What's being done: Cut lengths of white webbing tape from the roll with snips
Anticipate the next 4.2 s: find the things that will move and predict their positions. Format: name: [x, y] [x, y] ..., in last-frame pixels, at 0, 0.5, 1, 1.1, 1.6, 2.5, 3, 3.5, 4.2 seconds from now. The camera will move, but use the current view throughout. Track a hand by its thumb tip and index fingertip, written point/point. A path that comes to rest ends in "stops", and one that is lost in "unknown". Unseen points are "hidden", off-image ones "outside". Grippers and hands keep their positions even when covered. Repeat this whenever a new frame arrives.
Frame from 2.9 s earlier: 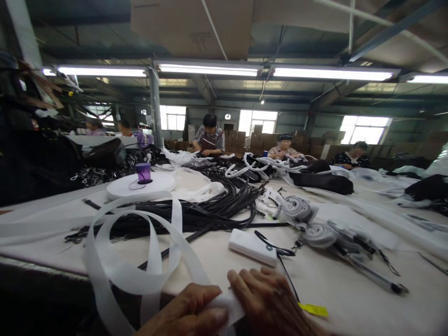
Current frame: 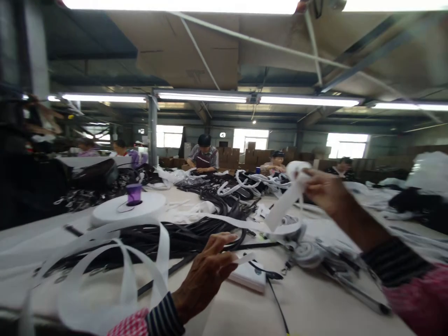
long white webbing tape running from the roll: [162, 257] [204, 270] [224, 274] [226, 273] [237, 268] [241, 285] [237, 279] [240, 265] [237, 274]
cut length of white webbing tape: hidden [223, 199] [253, 288] [257, 288] [262, 292] [266, 286] [263, 283] [263, 282] [253, 285]
left hand: [236, 261]/[240, 268] [228, 229]/[234, 235] [242, 245]/[243, 260] [244, 244]/[244, 260] [246, 241]/[236, 243] [266, 263]/[260, 259] [254, 260]/[244, 272] [250, 266]/[246, 267] [244, 276]/[239, 271]

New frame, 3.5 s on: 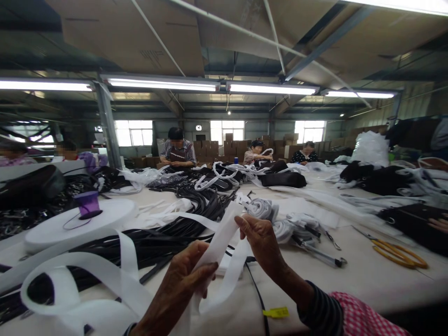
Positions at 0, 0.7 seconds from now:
long white webbing tape running from the roll: [209, 261] [206, 271]
cut length of white webbing tape: [232, 273] [223, 278]
left hand: [219, 260]/[216, 261] [213, 271]/[210, 267]

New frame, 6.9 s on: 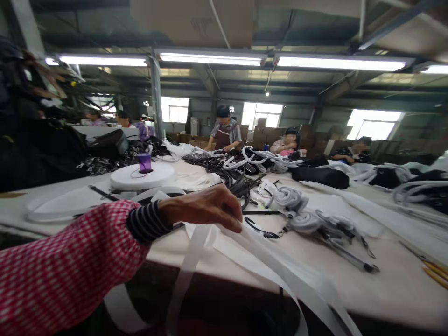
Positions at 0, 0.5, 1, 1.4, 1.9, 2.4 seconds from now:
long white webbing tape running from the roll: [193, 257] [212, 251] [176, 244] [231, 260] [245, 302] [240, 296]
cut length of white webbing tape: [290, 271] [286, 213] [290, 223] [300, 250] [295, 280] [286, 271]
left hand: [245, 235]/[238, 232] [256, 233]/[254, 220] [197, 226]/[204, 219] [274, 228]/[279, 194] [309, 276]/[301, 288] [273, 242]/[277, 288]

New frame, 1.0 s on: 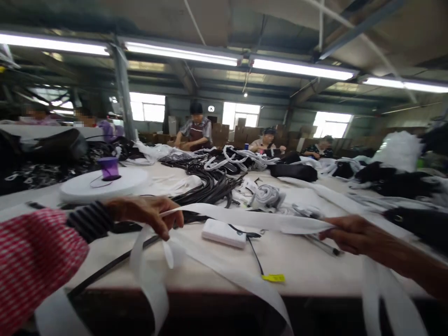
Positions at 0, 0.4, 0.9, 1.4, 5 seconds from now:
long white webbing tape running from the roll: [143, 266] [209, 275] [227, 316] [222, 309] [172, 253]
cut length of white webbing tape: [270, 222] [280, 249] [276, 281] [267, 273] [216, 223]
left hand: [172, 239]/[181, 228] [253, 232]/[258, 194] [288, 276]/[281, 289] [254, 245]/[259, 293] [183, 230]/[180, 246]

